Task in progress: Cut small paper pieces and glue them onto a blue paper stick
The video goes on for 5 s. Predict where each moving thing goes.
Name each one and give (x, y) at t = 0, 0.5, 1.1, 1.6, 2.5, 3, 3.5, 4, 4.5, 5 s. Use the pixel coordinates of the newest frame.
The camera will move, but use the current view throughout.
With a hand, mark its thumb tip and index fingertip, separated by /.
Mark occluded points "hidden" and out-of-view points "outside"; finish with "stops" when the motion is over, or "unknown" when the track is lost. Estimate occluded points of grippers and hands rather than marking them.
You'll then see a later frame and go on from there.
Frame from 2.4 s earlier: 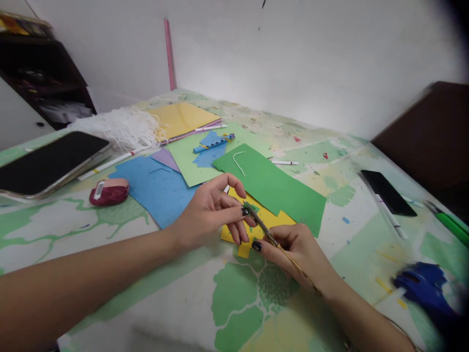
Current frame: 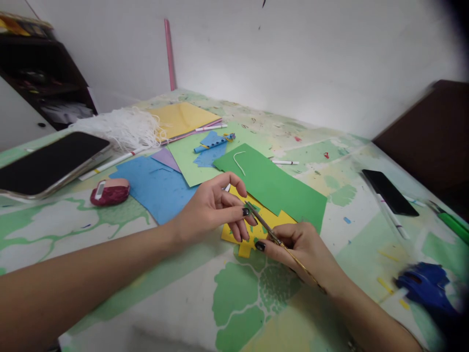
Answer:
gold-handled scissors: (281, 245) (288, 233) (287, 240) (287, 241) (286, 241) (286, 242) (287, 242) (288, 243) (286, 240) (282, 243)
left hand: (253, 210)/(244, 195) (251, 204)/(242, 194) (245, 203)/(248, 197) (244, 202)/(247, 197) (245, 206)/(248, 200) (245, 206)/(250, 200) (245, 206)/(251, 200) (247, 204)/(248, 196) (251, 203)/(246, 205) (247, 208)/(245, 209)
right hand: (257, 248)/(286, 257) (266, 233)/(284, 246) (264, 244)/(286, 255) (262, 246)/(286, 256) (263, 247)/(282, 258) (263, 246)/(288, 257) (265, 247)/(291, 255) (265, 247)/(293, 256) (261, 244)/(289, 253) (259, 244)/(288, 252)

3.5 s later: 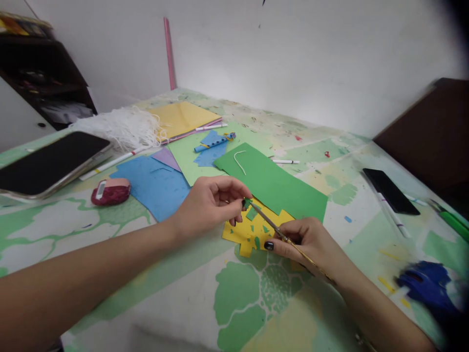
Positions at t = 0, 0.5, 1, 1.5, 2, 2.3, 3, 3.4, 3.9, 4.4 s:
left hand: (246, 205)/(252, 200) (248, 203)/(249, 195) (253, 203)/(247, 204) (248, 207)/(246, 208) (248, 206)/(247, 209) (249, 205)/(247, 208) (248, 209)/(245, 213) (247, 212)/(243, 214) stops
right hand: (266, 247)/(293, 255) (266, 246)/(295, 255) (263, 243)/(290, 252) (260, 243)/(290, 252) (263, 246)/(290, 253) (263, 248)/(292, 254) (262, 249)/(291, 256) (265, 253)/(292, 258) (266, 257)/(289, 261) (265, 257)/(289, 260)

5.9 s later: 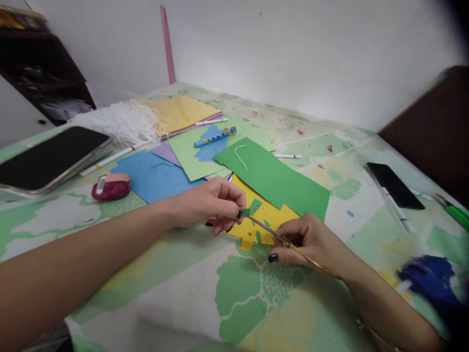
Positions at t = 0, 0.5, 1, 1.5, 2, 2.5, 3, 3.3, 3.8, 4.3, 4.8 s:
gold-handled scissors: (287, 242) (289, 242) (291, 239) (290, 239) (293, 237) (288, 233) (283, 233) (281, 234) (280, 233) (281, 233) (291, 218)
small green paper piece: (245, 212) (246, 211) (250, 203) (250, 204) (252, 198) (256, 192) (256, 195) (256, 195) (256, 196) (256, 196) (259, 201)
left hand: (236, 219)/(239, 218) (240, 215)/(241, 217) (247, 204)/(247, 211) (247, 206)/(245, 212) (250, 199)/(249, 207) (258, 194)/(257, 204) (257, 197)/(259, 209) (258, 197)/(259, 208) (258, 198)/(258, 209) stops
right hand: (269, 263)/(294, 257) (271, 261)/(290, 258) (271, 255)/(286, 254) (270, 255)/(283, 254) (271, 249)/(286, 251) (267, 243)/(280, 248) (258, 242)/(277, 248) (256, 240)/(274, 247) (254, 236)/(279, 247) (254, 235)/(278, 246) (267, 217)/(272, 224)

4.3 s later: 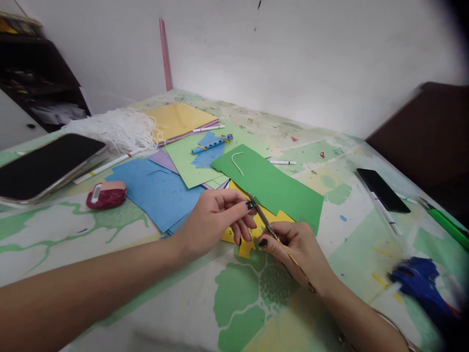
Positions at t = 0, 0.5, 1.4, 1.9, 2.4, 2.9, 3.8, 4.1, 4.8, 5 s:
gold-handled scissors: (278, 240) (287, 224) (282, 231) (277, 241) (284, 232) (280, 246) (277, 247) stops
small green paper piece: (254, 203) (256, 208) (264, 233) (260, 245) (263, 230) (258, 204) (259, 209) stops
left hand: (256, 207)/(256, 217) (255, 209)/(256, 217) (266, 240)/(263, 241) (256, 251)/(259, 252) (263, 229)/(261, 231) (260, 207)/(257, 211) (262, 208)/(259, 216) (264, 209)/(260, 217) (263, 210)/(259, 218) (260, 208)/(256, 215)
right hand: (252, 242)/(275, 253) (264, 224)/(269, 230) (265, 234)/(263, 226) (263, 247)/(262, 242) (268, 236)/(269, 238) (260, 248)/(272, 254) (256, 241)/(253, 255) (258, 240)/(258, 257) (254, 239)/(271, 262) (255, 238)/(271, 258)

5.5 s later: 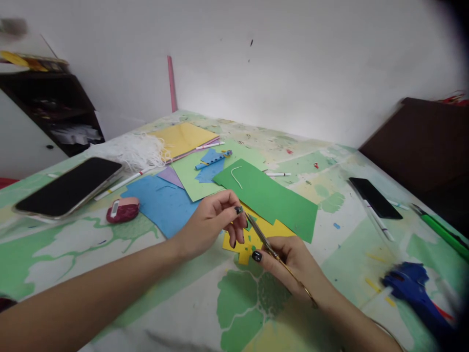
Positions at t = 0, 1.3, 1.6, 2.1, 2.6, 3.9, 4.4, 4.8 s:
gold-handled scissors: (273, 252) (270, 255) (271, 255) (272, 256) (272, 256) (272, 256) (276, 254) (278, 264)
small green paper piece: (242, 209) (242, 213) (242, 213) (241, 213) (241, 214) (241, 215) (238, 211) (235, 231)
left hand: (243, 210)/(239, 214) (244, 214)/(240, 218) (244, 214)/(241, 218) (242, 213)/(243, 218) (243, 215)/(243, 219) (244, 218)/(243, 219) (238, 215)/(238, 218) (233, 232)/(234, 235)
right hand: (253, 257)/(277, 269) (246, 259)/(273, 268) (245, 258)/(276, 267) (248, 261)/(279, 268) (248, 261)/(280, 268) (249, 259)/(282, 267) (255, 263)/(281, 270) (257, 277)/(281, 280)

